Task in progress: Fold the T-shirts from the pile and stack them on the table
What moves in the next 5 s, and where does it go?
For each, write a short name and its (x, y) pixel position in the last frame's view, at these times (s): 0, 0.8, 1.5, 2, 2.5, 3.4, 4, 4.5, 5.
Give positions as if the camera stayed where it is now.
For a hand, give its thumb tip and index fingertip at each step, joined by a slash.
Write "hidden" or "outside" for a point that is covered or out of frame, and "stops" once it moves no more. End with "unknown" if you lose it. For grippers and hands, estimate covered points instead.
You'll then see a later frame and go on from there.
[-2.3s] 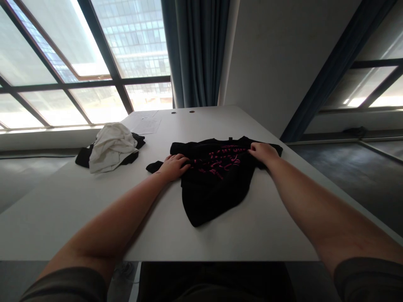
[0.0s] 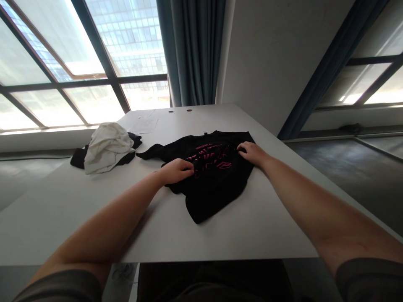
left hand: (193, 172)/(189, 177) (162, 150)/(159, 143) (139, 143)/(140, 142) (144, 149)/(142, 150) (139, 161)/(140, 149) (135, 147)/(137, 146) (166, 159)/(165, 162) (168, 160)/(165, 161) (162, 155)/(159, 160)
right hand: (239, 152)/(237, 151) (240, 153)/(235, 153) (240, 154)/(235, 153) (240, 154)/(235, 153) (240, 154)/(235, 153) (240, 154)/(235, 153) (240, 154)/(237, 154) (241, 153)/(237, 155) (248, 149)/(248, 149)

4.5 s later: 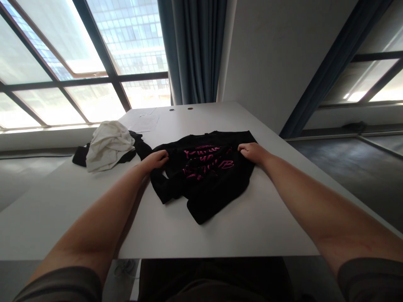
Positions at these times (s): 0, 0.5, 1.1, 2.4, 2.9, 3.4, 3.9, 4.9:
left hand: (168, 158)/(166, 159) (162, 153)/(160, 158) (160, 153)/(162, 151) (137, 148)/(136, 149) (162, 150)/(165, 148) (177, 146)/(176, 146) (189, 140)/(183, 133) (193, 143)/(196, 143)
right hand: (242, 151)/(238, 153) (249, 147)/(249, 148) (250, 148)/(251, 143) (262, 145)/(267, 135) (284, 140)/(286, 134) (244, 141)/(246, 137) (243, 133)/(247, 132) (230, 140)/(228, 141)

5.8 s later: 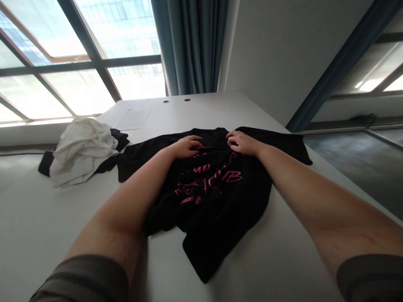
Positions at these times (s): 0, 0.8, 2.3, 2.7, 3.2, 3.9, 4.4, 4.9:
left hand: (198, 152)/(203, 149) (186, 138)/(184, 135) (174, 139)/(166, 135) (170, 138)/(167, 135) (167, 138)/(167, 135) (131, 149)/(125, 146) (137, 139)/(135, 136) (157, 146)/(151, 141)
right hand: (231, 145)/(230, 148) (234, 137)/(236, 131) (260, 136)/(258, 131) (260, 135)/(260, 130) (260, 136)/(260, 131) (259, 136)/(259, 130) (259, 136)/(259, 130) (243, 136)/(241, 132)

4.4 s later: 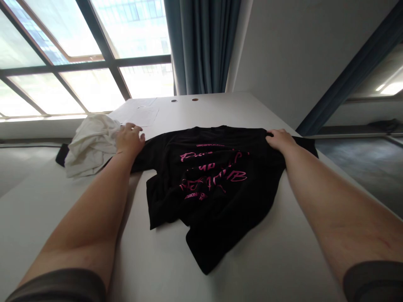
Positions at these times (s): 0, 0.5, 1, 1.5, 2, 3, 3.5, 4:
left hand: (145, 136)/(143, 132) (164, 143)/(158, 138) (166, 141)/(163, 137) (179, 152)/(179, 143) (196, 166)/(198, 159) (196, 154)/(197, 147) (204, 151)/(200, 142) (200, 137)/(195, 130)
right hand: (267, 138)/(267, 132) (250, 137)/(248, 133) (247, 139)/(247, 133) (247, 140)/(247, 133) (246, 141)/(245, 134) (218, 151)/(219, 150) (220, 144)/(221, 135) (219, 135)/(225, 128)

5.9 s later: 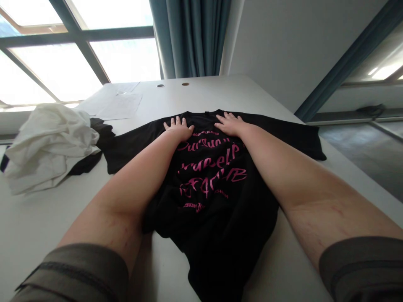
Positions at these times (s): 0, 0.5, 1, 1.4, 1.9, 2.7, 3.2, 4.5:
black T-shirt with pink lettering: (210, 185) (210, 182) (209, 181) (210, 181) (209, 181) (212, 192) hidden (212, 236)
left hand: (193, 125)/(184, 119) (182, 124)/(169, 121) (149, 133)/(149, 127) (145, 131)/(145, 125) (148, 132)/(149, 127) (137, 201)/(149, 193) unknown
right hand: (213, 124)/(216, 116) (240, 131)/(243, 120) (263, 120)/(263, 118) (262, 124)/(261, 120) (261, 126)/(257, 121) (244, 270)/(236, 271) unknown

